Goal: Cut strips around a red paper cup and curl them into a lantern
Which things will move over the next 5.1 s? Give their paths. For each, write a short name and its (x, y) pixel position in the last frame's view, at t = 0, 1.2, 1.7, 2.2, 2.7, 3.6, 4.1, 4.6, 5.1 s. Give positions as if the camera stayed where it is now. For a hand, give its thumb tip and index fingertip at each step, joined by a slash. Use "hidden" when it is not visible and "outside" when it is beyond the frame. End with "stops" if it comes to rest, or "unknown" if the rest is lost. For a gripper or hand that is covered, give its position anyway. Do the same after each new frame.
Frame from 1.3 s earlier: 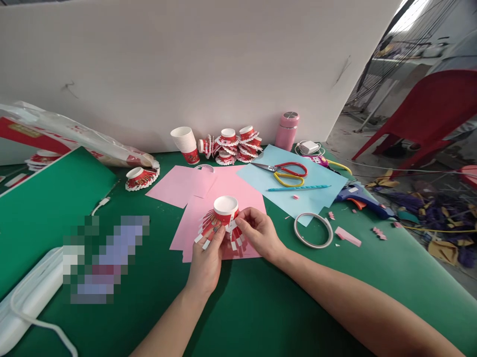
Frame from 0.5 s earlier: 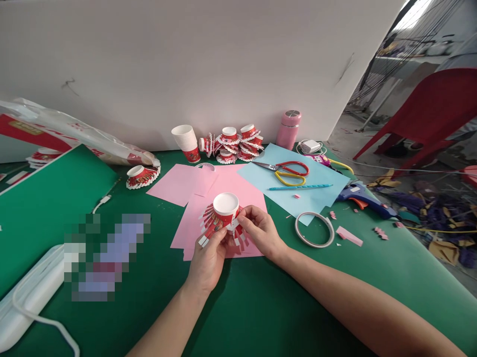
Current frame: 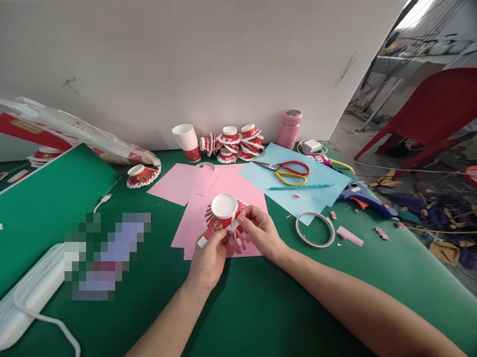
red paper cup cut into strips: (224, 216) (221, 219) (212, 217) (212, 216) (214, 217) (222, 222) stops
left hand: (230, 226)/(228, 223) (229, 227)/(223, 218) (217, 217)/(216, 209) (219, 219)/(216, 211) (219, 219)/(217, 211) (231, 227)/(229, 218) (232, 228)/(230, 221) (234, 228)/(231, 217) (229, 224)/(229, 216)
right hand: (238, 215)/(241, 221) (235, 217)/(239, 224) (235, 234)/(232, 230) (233, 237)/(230, 227) (232, 234)/(229, 234) (241, 211)/(244, 216) (242, 214)/(243, 219) (242, 215)/(242, 220) (239, 224)/(236, 226)

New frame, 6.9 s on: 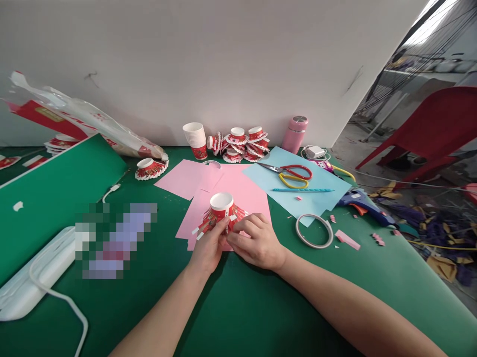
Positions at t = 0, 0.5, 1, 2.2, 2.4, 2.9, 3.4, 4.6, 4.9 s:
red paper cup cut into strips: (221, 212) (216, 213) (218, 213) (224, 215) (225, 213) (226, 210) (232, 206) stops
left hand: (230, 216)/(229, 211) (228, 215)/(224, 205) (230, 217)/(226, 214) (235, 223)/(231, 213) (240, 226)/(234, 213) (238, 221)/(236, 212) (242, 224)/(240, 220) (233, 218)/(230, 217) (230, 218)/(227, 218)
right hand: (231, 238)/(229, 238) (232, 234)/(231, 234) (238, 226)/(235, 228) (240, 219)/(243, 225) (241, 218)/(245, 224) (240, 216)/(244, 221) (244, 211)/(247, 217) (244, 212)/(248, 220) (243, 215)/(247, 223)

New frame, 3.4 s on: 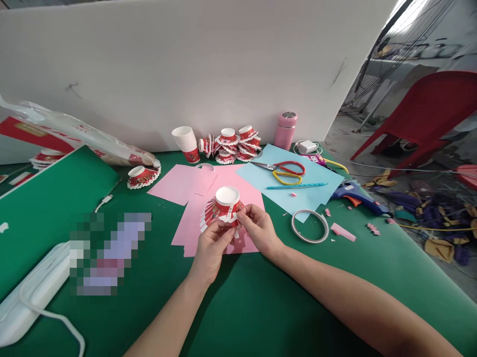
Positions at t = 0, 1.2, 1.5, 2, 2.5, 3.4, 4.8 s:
left hand: (236, 226)/(234, 222) (226, 220)/(224, 219) (224, 221)/(221, 221) (225, 220)/(222, 221) (223, 219)/(223, 222) (233, 224)/(231, 226) (235, 225)/(234, 226)

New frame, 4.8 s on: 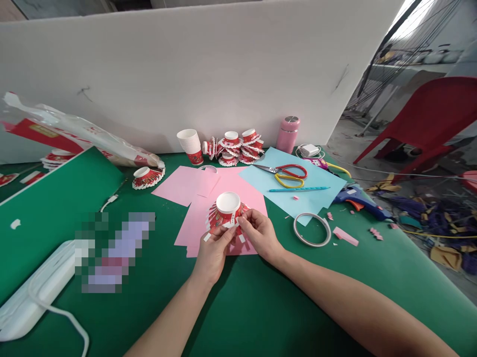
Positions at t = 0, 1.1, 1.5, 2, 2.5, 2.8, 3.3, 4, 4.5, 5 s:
left hand: (237, 227)/(236, 227) (227, 222)/(234, 227) (220, 218)/(229, 227) (224, 219)/(234, 226) (224, 218)/(234, 225) (223, 219)/(232, 225) (226, 220)/(234, 223) (234, 224)/(239, 228) (232, 215)/(235, 209) (232, 215)/(232, 212)
right hand: (239, 217)/(243, 224) (237, 221)/(246, 224) (239, 221)/(249, 223) (239, 221)/(247, 223) (243, 221)/(250, 224) (243, 222)/(250, 223) (241, 222)/(248, 224) (244, 219)/(248, 225) (243, 214)/(245, 223) (248, 213)/(246, 223)

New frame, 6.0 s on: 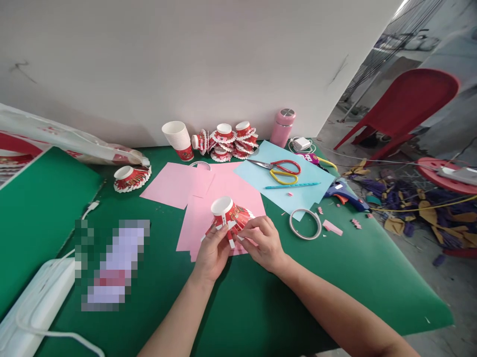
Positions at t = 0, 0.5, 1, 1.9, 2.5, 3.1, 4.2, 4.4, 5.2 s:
left hand: (228, 222)/(231, 217) (236, 228)/(239, 221) (241, 230)/(243, 222) (224, 222)/(224, 219) (230, 223)/(228, 221) (232, 225)/(231, 223) (229, 225)/(228, 225) (230, 225)/(229, 228) (231, 225)/(231, 221)
right hand: (241, 235)/(238, 235) (251, 219)/(251, 222) (253, 217)/(254, 221) (242, 243)/(233, 235) (235, 238)/(232, 236) (236, 240)/(232, 238) (235, 242)/(232, 242) stops

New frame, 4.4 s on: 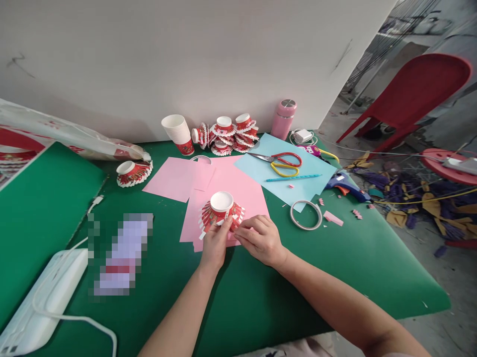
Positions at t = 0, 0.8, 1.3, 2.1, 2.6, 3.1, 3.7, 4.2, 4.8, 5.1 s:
red paper cup cut into strips: (222, 211) (222, 211) (225, 213) (227, 214) (227, 214) (232, 213) (236, 209) stops
right hand: (237, 233)/(234, 233) (235, 234)/(234, 233) (241, 224)/(241, 227) (243, 221)/(243, 224) (241, 220)/(243, 225) (246, 216)/(248, 225) (249, 213)/(252, 223) stops

